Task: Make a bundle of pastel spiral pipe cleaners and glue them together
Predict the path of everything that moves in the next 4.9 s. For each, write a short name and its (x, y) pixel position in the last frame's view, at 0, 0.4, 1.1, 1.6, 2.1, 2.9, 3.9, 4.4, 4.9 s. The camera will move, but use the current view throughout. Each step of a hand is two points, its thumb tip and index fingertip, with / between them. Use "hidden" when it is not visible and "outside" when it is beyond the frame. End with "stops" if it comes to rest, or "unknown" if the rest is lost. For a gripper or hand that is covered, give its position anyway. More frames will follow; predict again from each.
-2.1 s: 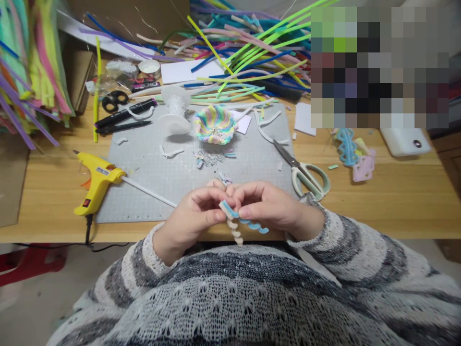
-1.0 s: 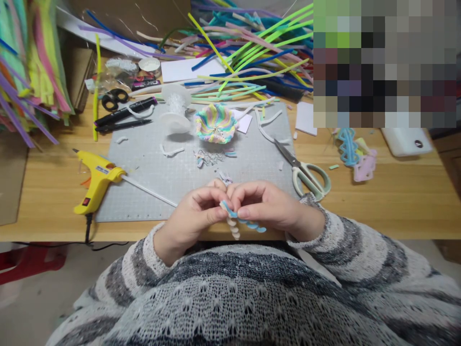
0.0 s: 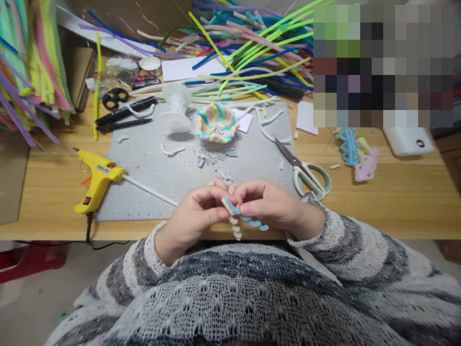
blue and cream spiral pipe cleaner pair: (239, 218) (238, 219) (238, 218) (241, 207) (256, 188) (261, 178) hidden hidden hidden
white spiral pipe cleaner: (221, 176) (221, 176) (221, 176) (221, 176) (221, 176) (221, 176) (219, 187) (218, 193) (224, 192)
lilac spiral pipe cleaner: (228, 179) (228, 179) (228, 179) (228, 179) (228, 179) (228, 179) (230, 188) (234, 197) (236, 206)
left hand: (232, 212)/(234, 205) (236, 211)/(233, 209) (234, 211)/(233, 210) (216, 190)/(226, 183) (209, 181)/(213, 181) (189, 180)/(195, 191) (128, 188)/(123, 179) (214, 191)/(210, 186) (224, 183)/(221, 181)
right hand: (238, 213)/(237, 212) (236, 213)/(235, 213) (236, 214)/(235, 213) (242, 203)/(242, 202) (254, 181)/(255, 182) (275, 162)/(268, 158) (222, 190)/(229, 184) (221, 194)/(225, 197) (224, 190)/(230, 198)

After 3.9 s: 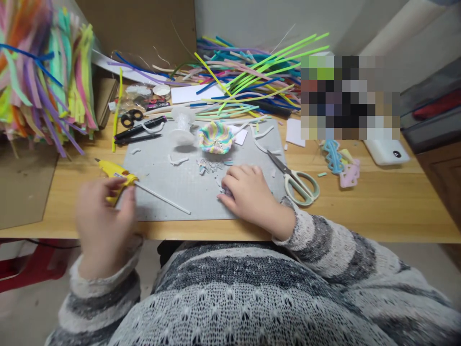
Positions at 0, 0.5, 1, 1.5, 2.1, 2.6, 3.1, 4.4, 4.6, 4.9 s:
white spiral pipe cleaner: (219, 194) (217, 194) (221, 193) (220, 201) (217, 201) (222, 201) (224, 202) (219, 210) stops
lilac spiral pipe cleaner: (228, 192) (229, 195) (230, 203) (230, 185) (225, 185) (219, 189) (218, 187) (226, 203) (229, 207) (230, 207)
left hand: (142, 191)/(139, 183) (214, 193)/(211, 190) (222, 187)/(219, 185) (219, 184)/(215, 185) (216, 187)/(212, 188) (219, 190)/(215, 189) (220, 190)/(217, 187) (217, 191)/(214, 191) stops
right hand: (221, 195)/(227, 190) (219, 196)/(223, 199) (222, 192)/(227, 199) (228, 181)/(231, 183) (224, 184)/(225, 187) (219, 193)/(225, 191) (221, 192)/(224, 195) (219, 201)/(225, 204) (219, 200)/(226, 204) (222, 199)/(229, 204)

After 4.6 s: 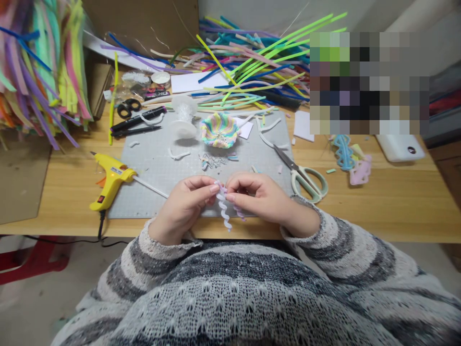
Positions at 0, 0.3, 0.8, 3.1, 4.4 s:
white spiral pipe cleaner: (223, 209) (224, 209) (222, 205) (224, 185) (226, 186)
yellow hot glue gun: (113, 174) (113, 174) (113, 174) (148, 190) (167, 207)
left hand: (222, 188)/(218, 188) (220, 186)/(219, 187) (218, 186)/(216, 186) (146, 219)/(149, 227) (166, 218)/(173, 218)
right hand: (224, 198)/(231, 202) (226, 196)/(234, 202) (228, 189)/(233, 195) (232, 189)/(231, 191) (232, 190)/(229, 192)

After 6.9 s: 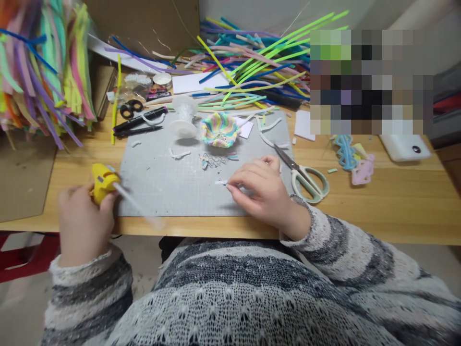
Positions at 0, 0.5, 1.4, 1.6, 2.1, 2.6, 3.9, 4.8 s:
white spiral pipe cleaner: (224, 183) (226, 182) (224, 195) (215, 199) (214, 205) (225, 199) (219, 202) (220, 203)
lilac spiral pipe cleaner: hidden hidden (228, 186) (232, 191) (224, 187) (239, 197) (233, 196) (232, 200)
left hand: (128, 192)/(123, 205) (218, 200)/(213, 198) (221, 184)/(222, 188) (213, 190)/(213, 194) (213, 196)/(212, 200) (224, 185)/(226, 189) (224, 187)/(215, 192) (226, 187)/(217, 192)
right hand: (230, 186)/(231, 189) (232, 187)/(229, 188) (232, 192)/(228, 187) (237, 177)/(234, 178) (227, 189)/(229, 192) (231, 189)/(238, 186) (225, 190)/(231, 182) (223, 191)/(230, 184)

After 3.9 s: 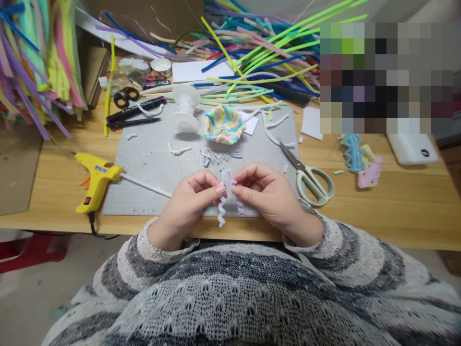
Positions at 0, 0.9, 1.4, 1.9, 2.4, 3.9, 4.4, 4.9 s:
white spiral pipe cleaner: (222, 204) (223, 205) (224, 206) (225, 207) (227, 206) (229, 216) (231, 217) (232, 219)
lilac spiral pipe cleaner: (238, 199) (237, 203) (236, 204) (233, 202) (232, 203) (236, 215) (236, 216) (238, 219)
left hand: (228, 187)/(218, 192) (230, 188)/(220, 193) (231, 189)/(220, 194) (232, 191)/(222, 195) (233, 193)/(223, 195) (228, 192)/(229, 191) (231, 195)/(230, 194) (229, 197)/(226, 196)
right hand: (230, 192)/(236, 182) (228, 193)/(234, 185) (227, 194)/(232, 188) (231, 186)/(233, 183) (229, 189)/(233, 188) (228, 204)/(232, 199) (228, 205)/(232, 200) (227, 207)/(232, 204)

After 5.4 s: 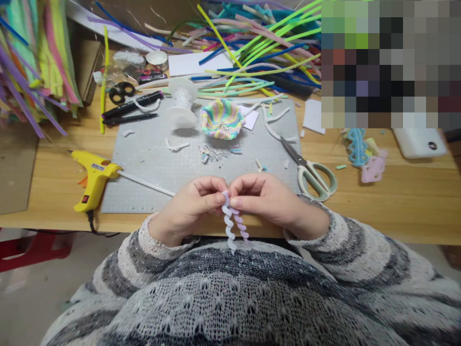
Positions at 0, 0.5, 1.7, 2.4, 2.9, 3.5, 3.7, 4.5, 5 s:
blue and cream spiral pipe cleaner pair: (259, 166) (259, 166) (259, 166) (259, 166) (259, 166) (259, 166) (265, 177) (231, 177) (235, 172)
white spiral pipe cleaner: (228, 222) (229, 222) (224, 206) (226, 209) (227, 208) (227, 202) (227, 202) (225, 200) (226, 196)
lilac spiral pipe cleaner: (238, 219) (237, 218) (223, 178) (219, 183) (223, 189) (224, 185) (223, 185) (220, 190) (223, 182)
left hand: (228, 197)/(226, 197) (227, 193)/(223, 198) (218, 185)/(215, 186) (218, 185)/(213, 186) (223, 190)/(218, 192) (218, 183)/(212, 186) (216, 183)/(212, 186) (216, 180)/(212, 183) (215, 179)/(211, 179)
right hand: (227, 208)/(232, 205) (226, 204)/(232, 204) (222, 202)/(219, 184) (218, 212)/(216, 186) (223, 201)/(223, 194) (276, 167)/(275, 166) (266, 168)/(265, 167) (236, 167)/(243, 163) (239, 179)/(237, 184)

